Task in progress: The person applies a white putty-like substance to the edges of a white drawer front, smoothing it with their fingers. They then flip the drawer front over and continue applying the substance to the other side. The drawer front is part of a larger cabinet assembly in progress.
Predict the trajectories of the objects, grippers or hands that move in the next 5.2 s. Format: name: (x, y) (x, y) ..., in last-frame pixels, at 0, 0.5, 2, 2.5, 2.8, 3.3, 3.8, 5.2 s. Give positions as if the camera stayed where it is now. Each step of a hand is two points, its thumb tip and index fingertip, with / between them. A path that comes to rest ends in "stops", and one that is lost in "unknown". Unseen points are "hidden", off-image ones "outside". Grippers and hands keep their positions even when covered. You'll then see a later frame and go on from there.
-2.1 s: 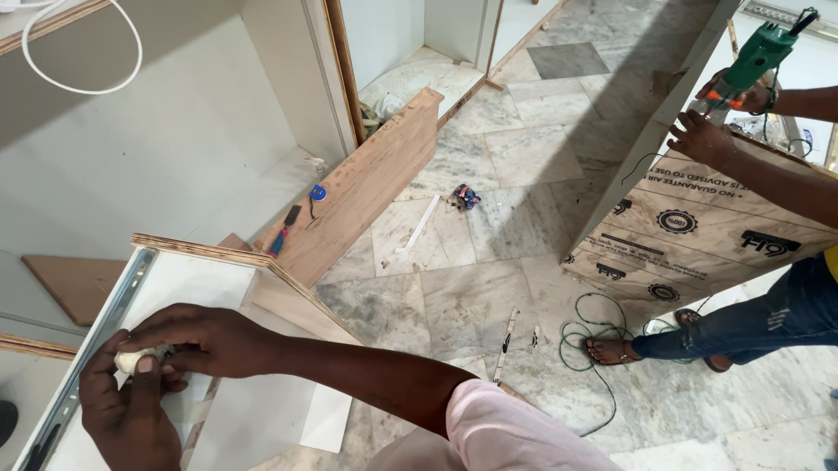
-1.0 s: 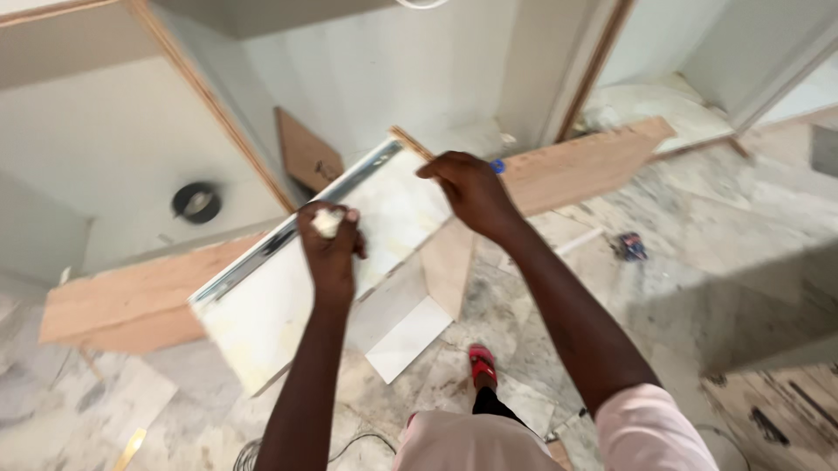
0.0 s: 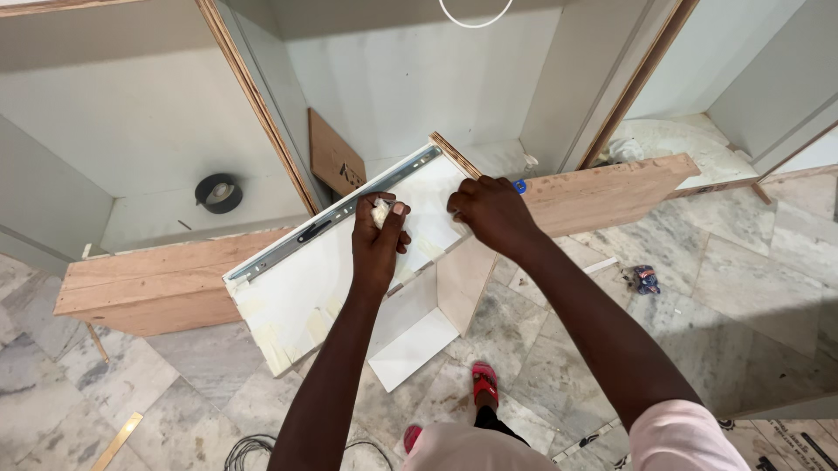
crumpled wad of white masking tape: (381, 212) (383, 212) (390, 206) (399, 207) (398, 209) (406, 209) (419, 211) (398, 202)
left hand: (400, 202)/(393, 201) (403, 206)/(393, 202) (411, 206)/(399, 203) (420, 203)/(408, 196) (418, 203)/(407, 199) (428, 209)/(414, 202) (423, 206)/(429, 191) (420, 200)/(396, 193)
right hand: (459, 219)/(458, 212) (474, 210)/(477, 209) (476, 243)/(473, 240) (487, 237)/(486, 232) (486, 245)/(482, 244) (493, 313)/(494, 305) (449, 230)/(453, 224) (439, 230)/(432, 222)

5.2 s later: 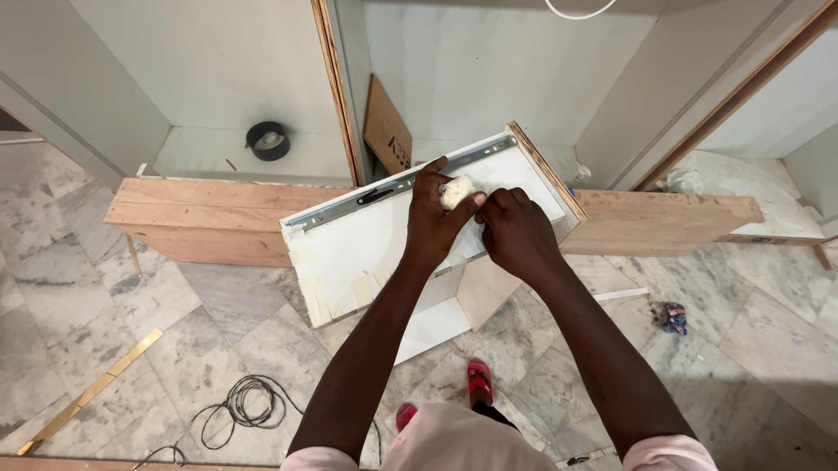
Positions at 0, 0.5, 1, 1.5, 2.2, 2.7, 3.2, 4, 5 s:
crumpled wad of white masking tape: (456, 192) (452, 192) (449, 193) (447, 202) (442, 196) (454, 200) (456, 205) (457, 195) (402, 203)
left hand: (479, 195)/(455, 183) (477, 194)/(464, 176) (470, 195)/(460, 178) (467, 198)/(461, 192) (460, 188)/(455, 187) (440, 180)/(459, 184) (468, 215)/(469, 189) (476, 214)/(466, 182) (420, 210)/(407, 177)
right hand: (489, 228)/(484, 219) (482, 231)/(481, 222) (491, 232)/(493, 226) (474, 252)/(475, 229) (488, 285)/(490, 280) (459, 328)/(461, 320) (478, 199)/(487, 190) (476, 190)/(476, 182) (456, 237)/(451, 233)

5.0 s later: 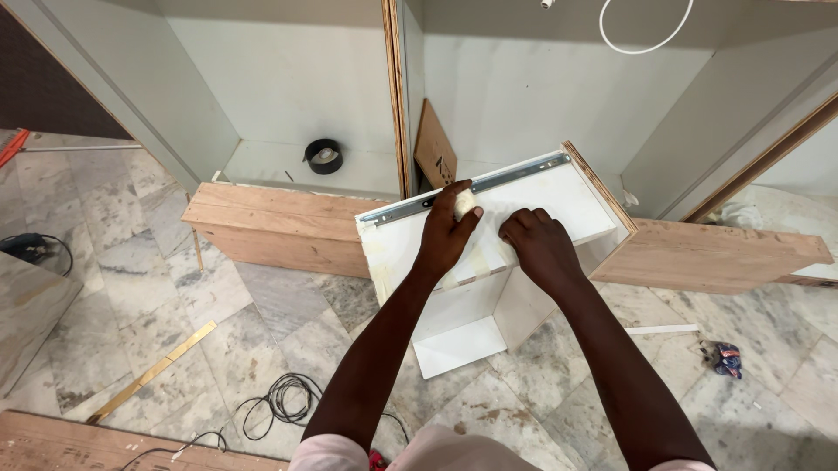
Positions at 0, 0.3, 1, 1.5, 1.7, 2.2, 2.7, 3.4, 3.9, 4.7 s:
crumpled wad of white masking tape: (463, 203) (466, 200) (469, 202) (464, 204) (467, 207) (477, 218) (481, 224) (489, 220) (492, 220) (458, 209)
left hand: (480, 209)/(469, 180) (482, 207)/(473, 188) (485, 209)/(475, 188) (479, 207)/(473, 186) (482, 212)/(476, 188) (485, 222)/(489, 206) (459, 208)/(489, 200) (491, 229)/(493, 202) (482, 220)/(493, 201) (472, 212)/(467, 197)
right hand: (510, 238)/(506, 234) (512, 239)/(509, 236) (509, 249)/(508, 245) (539, 312)/(522, 302) (527, 307)/(509, 284) (504, 304)/(502, 295) (459, 334)/(463, 328) (506, 209)/(511, 214) (506, 204)/(512, 202) (502, 222)/(500, 218)

